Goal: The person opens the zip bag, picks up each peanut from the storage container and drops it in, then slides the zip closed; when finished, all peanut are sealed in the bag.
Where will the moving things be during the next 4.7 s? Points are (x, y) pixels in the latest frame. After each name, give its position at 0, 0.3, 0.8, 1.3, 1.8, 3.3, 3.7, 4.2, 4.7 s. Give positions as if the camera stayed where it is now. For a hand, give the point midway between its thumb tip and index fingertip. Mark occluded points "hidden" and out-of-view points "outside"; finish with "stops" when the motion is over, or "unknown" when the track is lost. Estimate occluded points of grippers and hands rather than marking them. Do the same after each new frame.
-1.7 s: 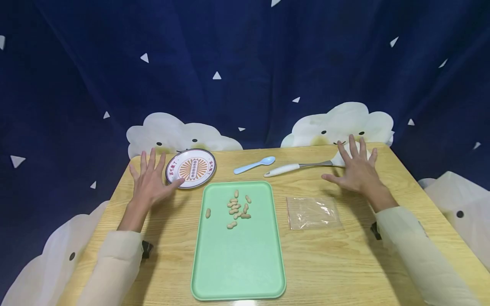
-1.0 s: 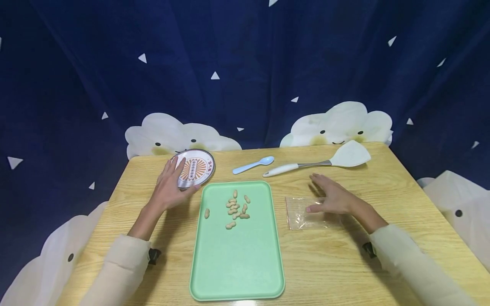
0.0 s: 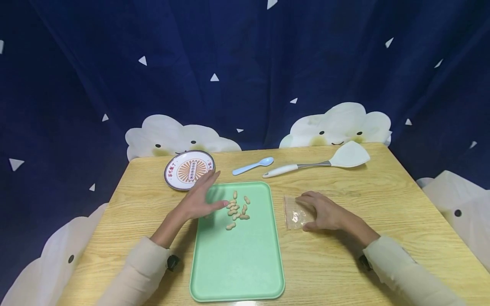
left hand: (225, 186) (239, 189) (262, 199) (278, 206) (280, 209) (288, 211) (287, 206) (286, 205) (286, 209)
right hand: (301, 212) (298, 210) (293, 208) (289, 210) (289, 210) (293, 210) (294, 206) (296, 205) (295, 209)

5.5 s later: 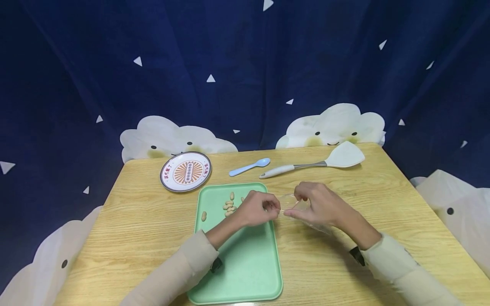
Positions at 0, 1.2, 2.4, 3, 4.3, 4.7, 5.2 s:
peanut in shell: (232, 196) (232, 196) (232, 196) (233, 194) (281, 203) hidden hidden
left hand: (280, 211) (280, 211) (235, 189) (235, 195) (282, 202) (285, 203) (257, 197)

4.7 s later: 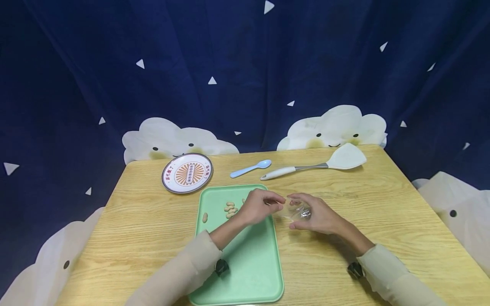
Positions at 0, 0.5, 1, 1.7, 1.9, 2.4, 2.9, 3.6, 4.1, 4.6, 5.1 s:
peanut in shell: (204, 218) (204, 218) (204, 218) (205, 219) (208, 219) (211, 217) (228, 201) (270, 207) (291, 211) hidden hidden
left hand: (286, 204) (258, 198) (225, 199) (209, 213) (211, 216) (213, 213) (231, 199) (270, 205) (288, 209) (263, 200) (236, 196)

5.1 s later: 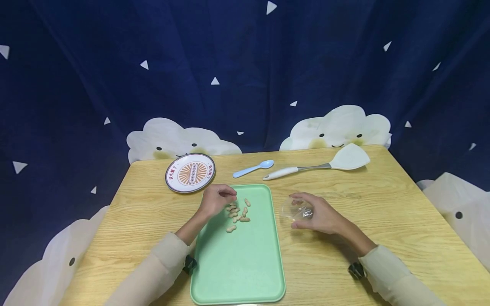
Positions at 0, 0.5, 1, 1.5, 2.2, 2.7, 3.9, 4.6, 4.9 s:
peanut in shell: (232, 205) (232, 205) (233, 203) (234, 198) (261, 197) (287, 206) hidden hidden hidden
left hand: (239, 196) (234, 202) (234, 202) (236, 197) (263, 197) (287, 204) (245, 198) (232, 205) (232, 207)

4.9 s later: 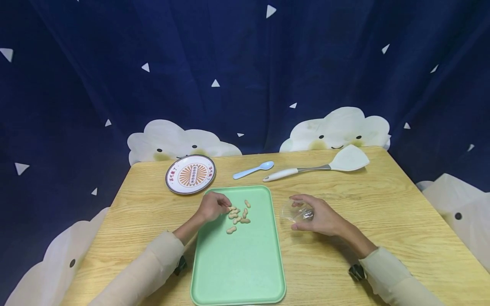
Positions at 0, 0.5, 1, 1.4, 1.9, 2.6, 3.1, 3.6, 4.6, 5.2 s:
peanut in shell: (231, 208) (233, 203) (248, 198) (269, 199) (289, 205) hidden hidden hidden hidden hidden
peanut in shell: (247, 204) (247, 204) (247, 204) (247, 204) (247, 204) (247, 204) (247, 204) (248, 204) (251, 201) (266, 197)
left hand: (232, 208) (233, 201) (248, 197) (269, 198) (288, 204) (272, 194) (254, 194) (250, 199) (252, 198) (268, 195)

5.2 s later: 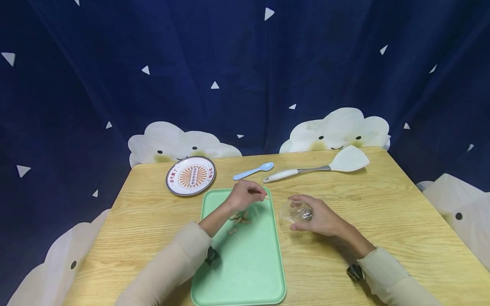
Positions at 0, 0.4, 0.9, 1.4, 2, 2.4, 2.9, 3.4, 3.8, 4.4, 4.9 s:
peanut in shell: (266, 198) (283, 206) hidden hidden hidden hidden hidden hidden hidden hidden hidden
peanut in shell: (236, 212) (236, 212) (236, 212) (236, 212) (236, 212) (236, 212) (236, 209) (246, 204) (261, 202) (286, 210) hidden
left hand: (267, 195) (283, 205) (280, 205) (255, 200) (235, 205) (237, 212) (236, 209) (247, 204) (263, 202) (285, 207) (274, 202)

